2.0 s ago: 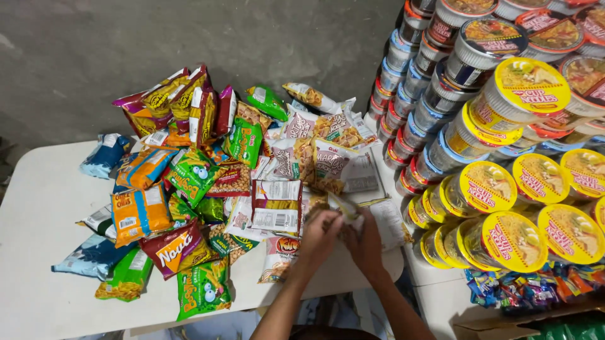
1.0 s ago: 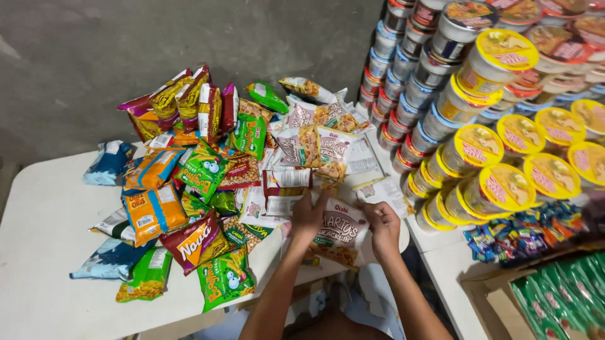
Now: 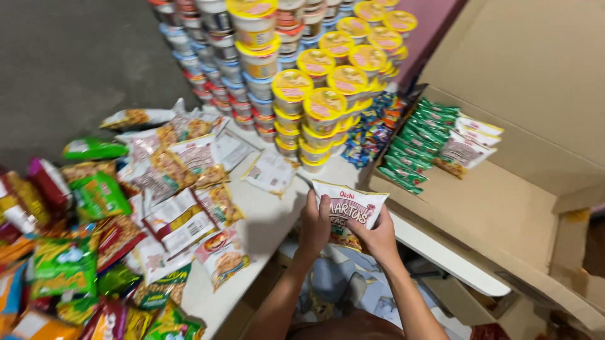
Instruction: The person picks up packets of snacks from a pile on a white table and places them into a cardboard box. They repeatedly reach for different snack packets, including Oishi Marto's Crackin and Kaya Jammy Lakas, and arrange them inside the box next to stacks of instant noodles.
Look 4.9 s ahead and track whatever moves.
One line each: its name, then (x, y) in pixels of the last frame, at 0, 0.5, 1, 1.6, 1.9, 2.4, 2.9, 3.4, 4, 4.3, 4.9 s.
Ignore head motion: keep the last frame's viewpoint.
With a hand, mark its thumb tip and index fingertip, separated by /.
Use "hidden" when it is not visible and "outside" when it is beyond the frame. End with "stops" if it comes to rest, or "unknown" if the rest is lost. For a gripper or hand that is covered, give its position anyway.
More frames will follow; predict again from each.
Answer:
white Oishi Marty's Cracklin' packet: (346, 215) (428, 188) (473, 165) (470, 154) (466, 152) (467, 147) (467, 146) (464, 152) (466, 148) (458, 145) (463, 161)
left hand: (325, 196)/(321, 192) (428, 168)/(417, 148) (482, 151)/(468, 130) (475, 142)/(470, 114) (464, 149)/(478, 118) (462, 136)/(485, 120) (469, 132)/(484, 118) (467, 134)/(482, 119) (467, 138)/(489, 118) (456, 163)/(463, 142) (445, 216)/(441, 208)
right hand: (350, 221)/(362, 201) (431, 190)/(443, 177) (474, 170)/(485, 158) (466, 163)/(472, 158) (458, 156)/(461, 149) (461, 149)/(473, 147) (438, 162)/(437, 157) (439, 164)/(435, 161) (439, 169)/(433, 162) (445, 171)/(438, 161) (455, 209)/(448, 214)

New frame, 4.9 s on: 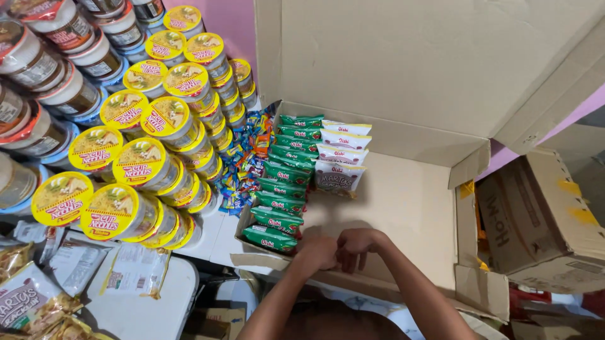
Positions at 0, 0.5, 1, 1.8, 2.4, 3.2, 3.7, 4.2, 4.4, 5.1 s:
left hand: (337, 265)/(333, 254) (335, 274)/(329, 264) (283, 278)/(268, 289) outside outside outside outside outside outside outside
right hand: (341, 256)/(339, 262) (339, 262)/(337, 267) (280, 271)/(286, 275) outside outside outside outside outside outside outside/(30, 327)

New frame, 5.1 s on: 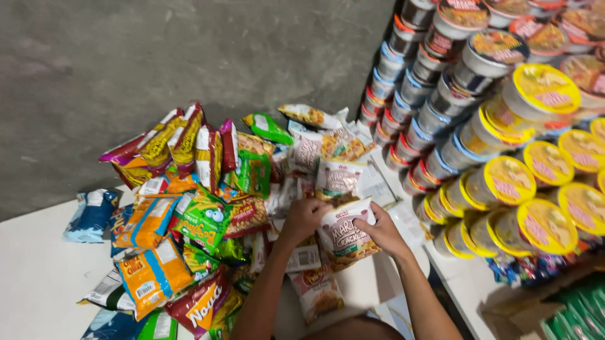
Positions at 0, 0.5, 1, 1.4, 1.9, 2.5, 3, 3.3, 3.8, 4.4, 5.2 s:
white Oishi Marty's Cracklin' packet: (348, 233) (373, 256) (431, 288) outside outside outside outside outside outside outside outside
left hand: (332, 210)/(327, 213) (356, 236)/(352, 233) (429, 259)/(424, 252) (598, 323)/(590, 315) outside outside outside outside outside outside (587, 319)/(573, 338)
right hand: (355, 221)/(356, 203) (389, 246)/(391, 231) (460, 288)/(460, 270) outside outside outside outside outside outside outside outside

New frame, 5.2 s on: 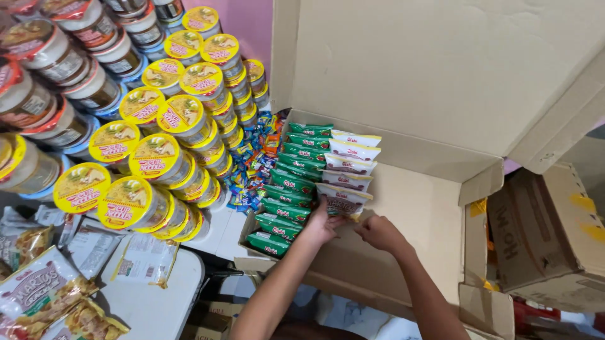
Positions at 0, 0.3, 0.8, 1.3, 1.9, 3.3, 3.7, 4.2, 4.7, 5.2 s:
left hand: (323, 195)/(337, 209) (327, 222)/(337, 225) (216, 329)/(236, 315) outside outside (20, 310)/(15, 313) (22, 319)/(21, 333) outside outside outside
right hand: (356, 228)/(365, 236) (349, 243)/(352, 243) (262, 335)/(261, 331) outside outside outside outside outside outside/(23, 338) outside

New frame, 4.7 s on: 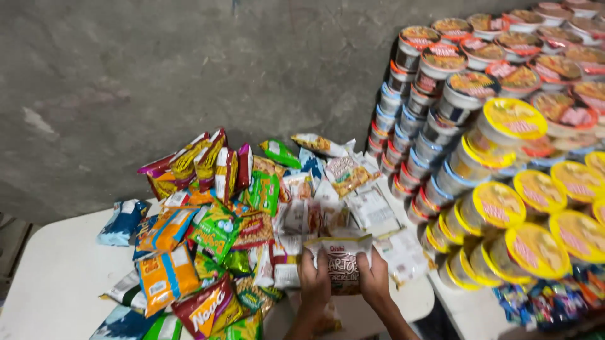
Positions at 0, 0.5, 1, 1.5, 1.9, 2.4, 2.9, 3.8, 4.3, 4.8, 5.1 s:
white Oishi Marty's Cracklin' packet: (340, 264) outside outside outside outside outside outside outside outside outside outside
left hand: (322, 251)/(318, 245) (365, 330)/(364, 330) outside outside outside outside outside outside outside outside outside
right hand: (361, 252)/(357, 242) outside outside outside outside outside outside outside outside outside outside

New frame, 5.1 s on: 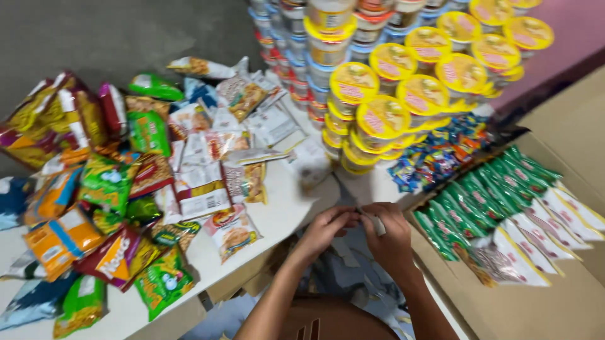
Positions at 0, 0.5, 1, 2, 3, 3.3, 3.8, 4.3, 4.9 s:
white Oishi Marty's Cracklin' packet: (246, 182) (246, 182) (227, 184) (257, 187) (388, 221) (463, 235) (517, 258) (491, 245) (478, 235)
white Oishi Marty's Cracklin' packet: (255, 157) (255, 157) (247, 150) (256, 133) stops
left hand: (347, 215)/(354, 209) (252, 200)/(255, 198) (235, 197)/(216, 193) (234, 178)/(234, 178) (373, 199)/(374, 191) (456, 210)/(451, 198) (521, 250)/(517, 228) (507, 284)/(491, 273) (484, 271)/(468, 256)
right hand: (365, 217)/(366, 209) (241, 195)/(240, 187) (220, 172)/(215, 160) (262, 168)/(264, 169) (430, 234)/(420, 222) (510, 249)/(519, 241) (568, 260)/(565, 257) (525, 244)/(527, 245) (520, 239)/(521, 240)

